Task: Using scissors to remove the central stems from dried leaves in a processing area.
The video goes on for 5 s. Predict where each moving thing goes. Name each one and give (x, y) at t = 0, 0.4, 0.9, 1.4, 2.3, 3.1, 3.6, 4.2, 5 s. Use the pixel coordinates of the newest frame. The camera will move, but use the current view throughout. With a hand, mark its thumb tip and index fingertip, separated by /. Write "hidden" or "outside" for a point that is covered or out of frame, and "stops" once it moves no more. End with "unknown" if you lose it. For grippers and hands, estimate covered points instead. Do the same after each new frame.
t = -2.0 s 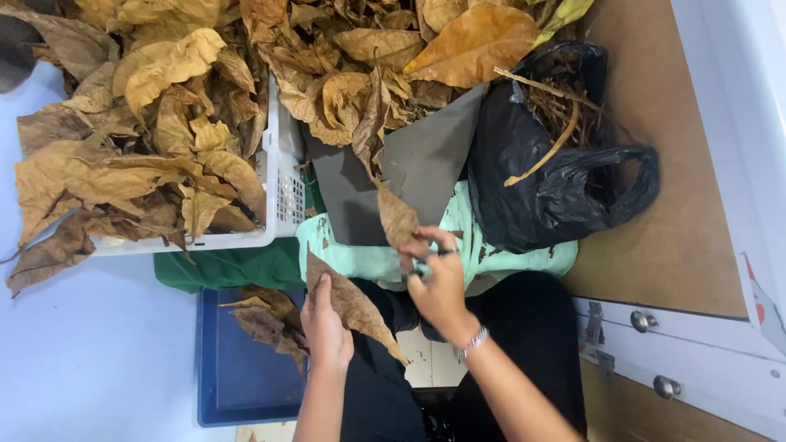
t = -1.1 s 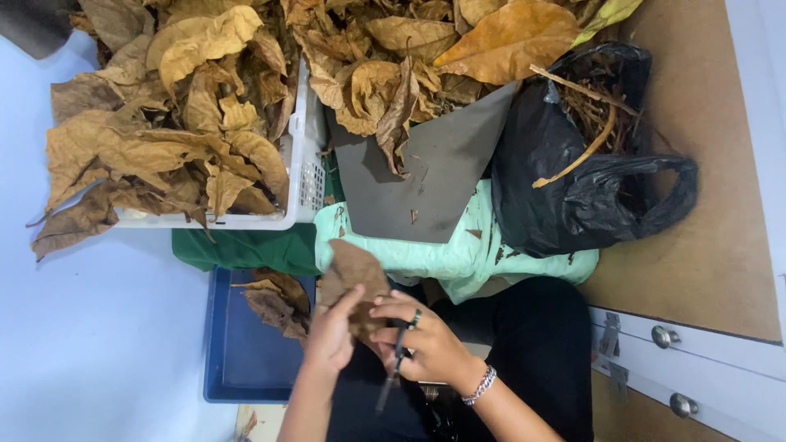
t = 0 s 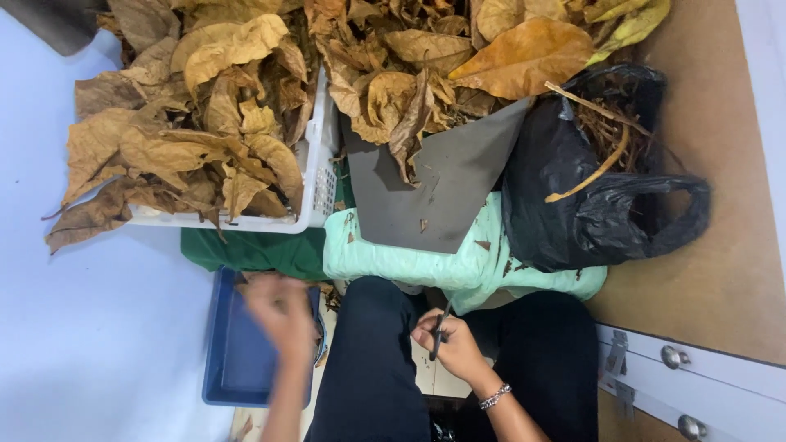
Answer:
black-handled scissors: (438, 333) (429, 336) (417, 334) (436, 334) (429, 330) (426, 332) (463, 308) (490, 242) (460, 262)
curled tan dried leaf: (231, 45) (231, 45) (231, 45) (231, 45) (233, 7) outside (423, 185) (453, 215) (448, 170)
left hand: (291, 283)/(274, 279) (449, 349)/(439, 327) (438, 341)/(425, 314) (154, 64)/(167, 69) outside/(170, 17) outside (416, 218)/(442, 228) (455, 242)/(451, 251) (440, 208)/(435, 218)
right hand: (412, 332)/(416, 339) (424, 358)/(440, 368) (418, 359)/(420, 360) (425, 355)/(429, 340) (421, 347)/(423, 334) (418, 350)/(418, 335) (445, 329)/(454, 291) (467, 246)/(497, 233) (446, 264)/(447, 267)

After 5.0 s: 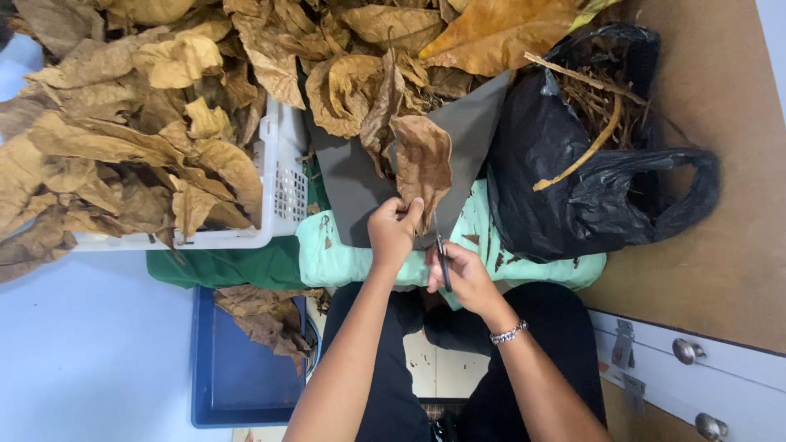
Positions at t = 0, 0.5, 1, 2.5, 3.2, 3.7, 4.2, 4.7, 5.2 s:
black-handled scissors: (442, 262) (433, 260) (434, 262) (517, 275) (549, 224) (569, 196) (606, 164) (604, 161) (595, 175)
curled tan dried leaf: (422, 162) (414, 158) (400, 158) (420, 192) (465, 173) (468, 128) (512, 66) (503, 66) (519, 83)
left hand: (418, 204)/(414, 215) (416, 204)/(410, 218) (410, 197)/(405, 215) (506, 181)/(481, 189) (539, 168)/(511, 175) (550, 140)/(525, 145) (585, 107)/(564, 117) (584, 102)/(562, 115) (590, 105)/(565, 128)
right hand: (427, 265)/(430, 268) (420, 261)/(432, 287) (423, 263)/(434, 292) (479, 295)/(491, 275) (515, 225)/(522, 262) (538, 194)/(542, 247) (580, 153)/(569, 218) (591, 145)/(571, 217) (578, 168)/(569, 231)

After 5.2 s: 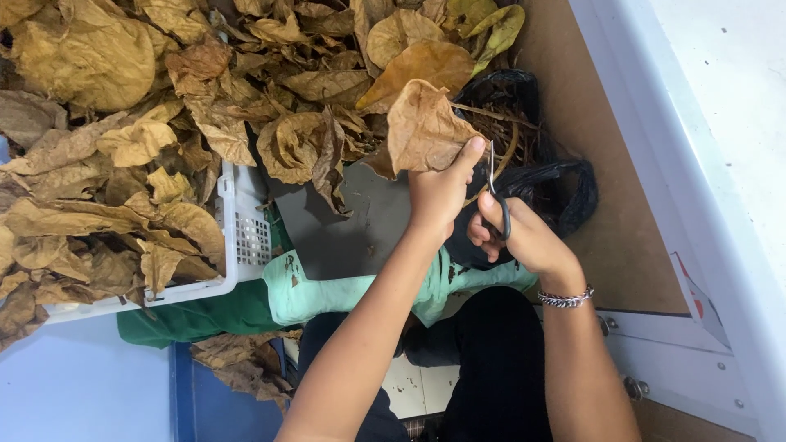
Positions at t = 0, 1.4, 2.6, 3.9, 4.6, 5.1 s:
black-handled scissors: (495, 194) (505, 165) (450, 277) (403, 297) (409, 292) (410, 288)
curled tan dried leaf: (427, 128) (450, 93) (407, 268) (383, 215) (389, 212) (396, 203)
left hand: (480, 140)/(467, 159) (498, 126)/(479, 126) (415, 292)/(408, 310) (392, 250)/(388, 253) (395, 249)/(392, 247) (398, 259)/(393, 249)
right hand: (479, 190)/(487, 241) (497, 148)/(488, 213) (414, 283)/(422, 285) (380, 305)/(404, 322) (386, 296)/(408, 314) (387, 289)/(410, 311)

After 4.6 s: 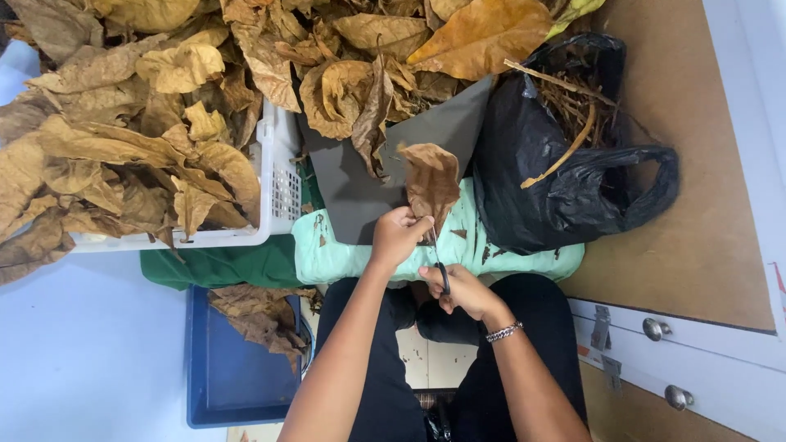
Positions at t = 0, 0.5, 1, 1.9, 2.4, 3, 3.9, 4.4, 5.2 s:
left hand: (433, 221)/(428, 219) (433, 233)/(428, 221) (431, 233)/(427, 227) (434, 237)/(427, 236) (429, 234)/(427, 236) (428, 234)/(421, 244) (432, 237)/(418, 247) (432, 232)/(417, 246) (435, 222)/(424, 239)
right hand: (417, 268)/(437, 290) (420, 262)/(441, 287) (419, 265)/(439, 290) (422, 265)/(444, 290) (422, 265)/(445, 290) (423, 260)/(442, 288) (427, 253)/(442, 286) stops

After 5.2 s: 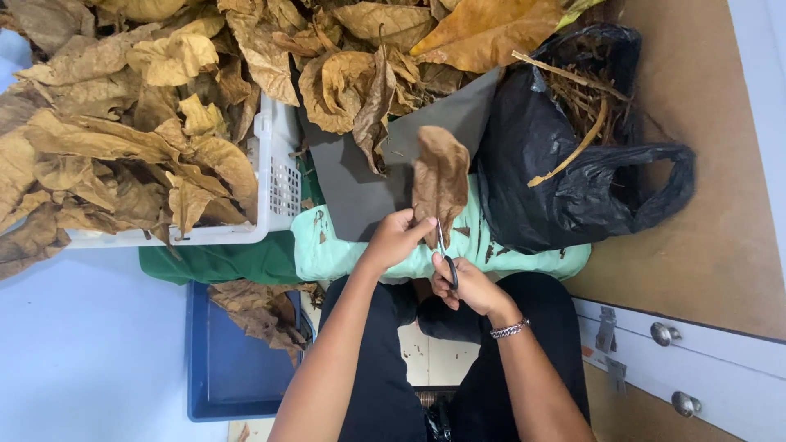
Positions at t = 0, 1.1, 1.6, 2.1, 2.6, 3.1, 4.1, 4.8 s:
curled tan dried leaf: (440, 178) (437, 194) (441, 198) (432, 197) (435, 202) (437, 204) stops
left hand: (437, 219)/(426, 236) (434, 236)/(418, 248) (437, 236)/(413, 248) (436, 226)/(420, 241) (434, 231)/(416, 248) (437, 234)/(413, 250) (433, 226)/(404, 237) (432, 229)/(405, 240)

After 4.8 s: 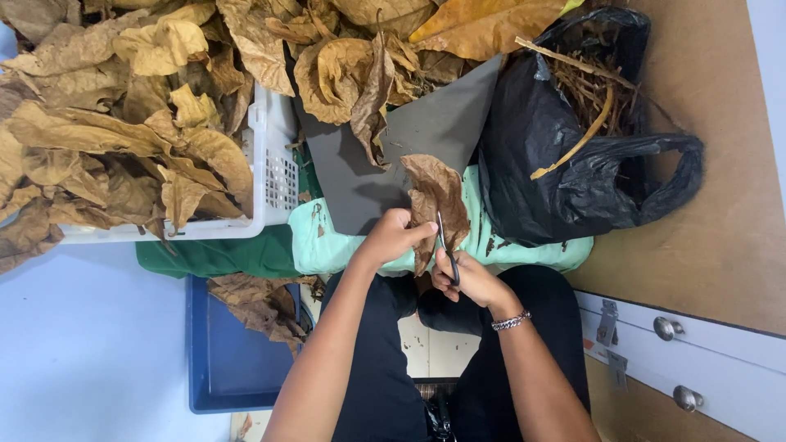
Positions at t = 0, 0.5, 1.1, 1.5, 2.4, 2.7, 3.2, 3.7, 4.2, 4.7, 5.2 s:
black-handled scissors: (446, 249) (446, 250) (446, 251) (445, 251) (448, 249) (447, 251) (448, 251) (450, 253) (453, 287) (455, 254) (449, 253)
left hand: (432, 224)/(405, 235) (433, 228)/(404, 238) (437, 233)/(412, 243) (439, 234)/(413, 245) (436, 223)/(433, 225) (429, 227)/(415, 239) (433, 228)/(412, 240) (431, 219)/(417, 236) (420, 210)/(411, 226) stops
right hand: (434, 244)/(449, 283) (435, 243)/(447, 281) (437, 244)/(445, 282) (438, 243)/(442, 285) (440, 243)/(448, 285) (438, 249)/(449, 289) (438, 247)/(444, 291) (440, 245)/(448, 291) (435, 283)/(463, 320) (440, 250)/(457, 294) (436, 247)/(451, 288)

